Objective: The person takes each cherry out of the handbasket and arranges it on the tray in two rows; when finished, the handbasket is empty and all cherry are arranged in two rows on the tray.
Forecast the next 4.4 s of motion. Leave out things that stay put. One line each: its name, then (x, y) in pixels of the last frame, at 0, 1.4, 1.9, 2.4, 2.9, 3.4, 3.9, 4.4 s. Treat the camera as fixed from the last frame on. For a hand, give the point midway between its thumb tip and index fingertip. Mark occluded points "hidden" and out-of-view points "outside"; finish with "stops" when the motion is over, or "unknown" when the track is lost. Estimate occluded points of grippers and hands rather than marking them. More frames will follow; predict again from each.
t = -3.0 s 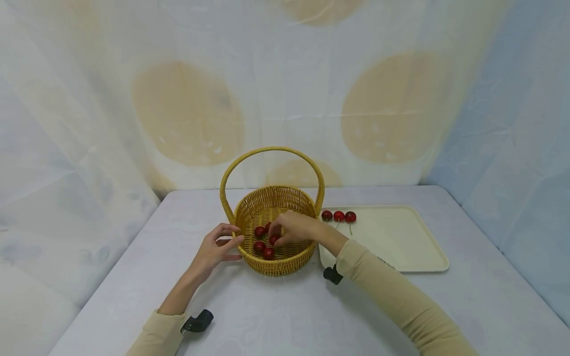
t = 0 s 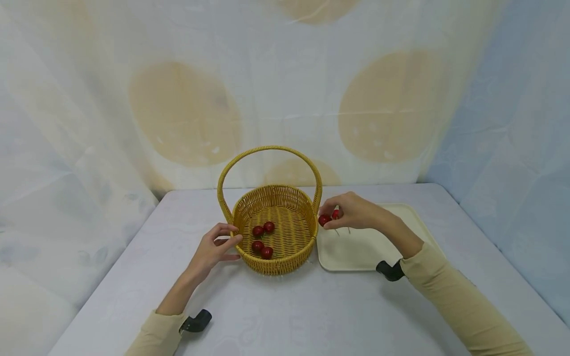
red cherry: (324, 220) (351, 211) (358, 209) (359, 213) stops
right hand: (324, 224) (350, 214) (357, 210) (358, 213) (358, 214) (353, 200) (331, 200) (318, 210)

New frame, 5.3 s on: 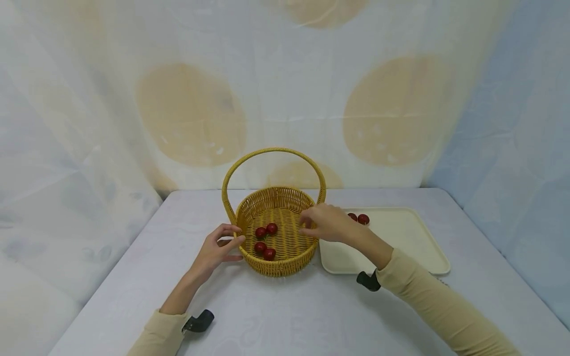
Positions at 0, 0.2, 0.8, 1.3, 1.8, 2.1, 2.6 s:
right hand: (301, 231) (299, 234) (292, 238) (286, 239) (282, 237) (277, 232) (273, 227)

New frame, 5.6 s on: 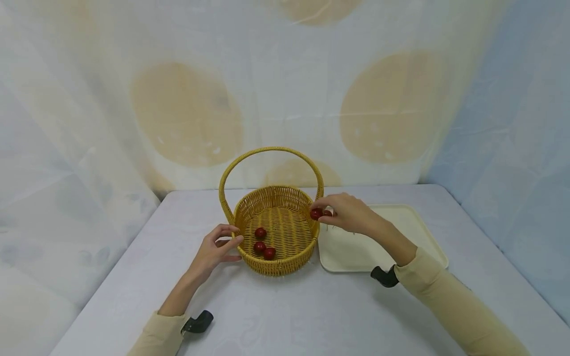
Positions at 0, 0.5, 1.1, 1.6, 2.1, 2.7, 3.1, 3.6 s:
red cherry: (316, 214) (333, 218) (338, 227) (330, 229) (328, 231) (328, 234) (328, 234) hidden
right hand: (316, 216) (334, 219) (338, 228) (331, 231) (329, 232) (326, 223) (312, 223) (291, 227)

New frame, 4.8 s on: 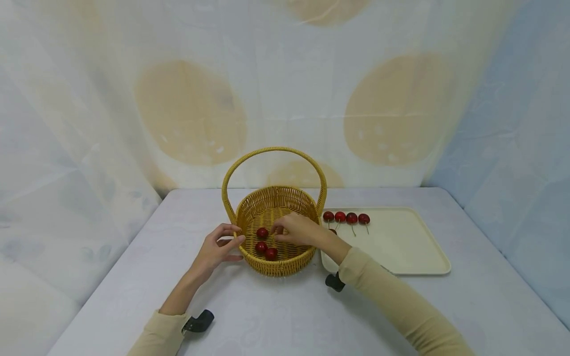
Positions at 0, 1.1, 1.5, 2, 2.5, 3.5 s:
red cherry: (262, 233) (262, 233) (266, 232) (269, 232) (271, 232) (273, 225)
right hand: (274, 237) (263, 233) (265, 235) (267, 235) stops

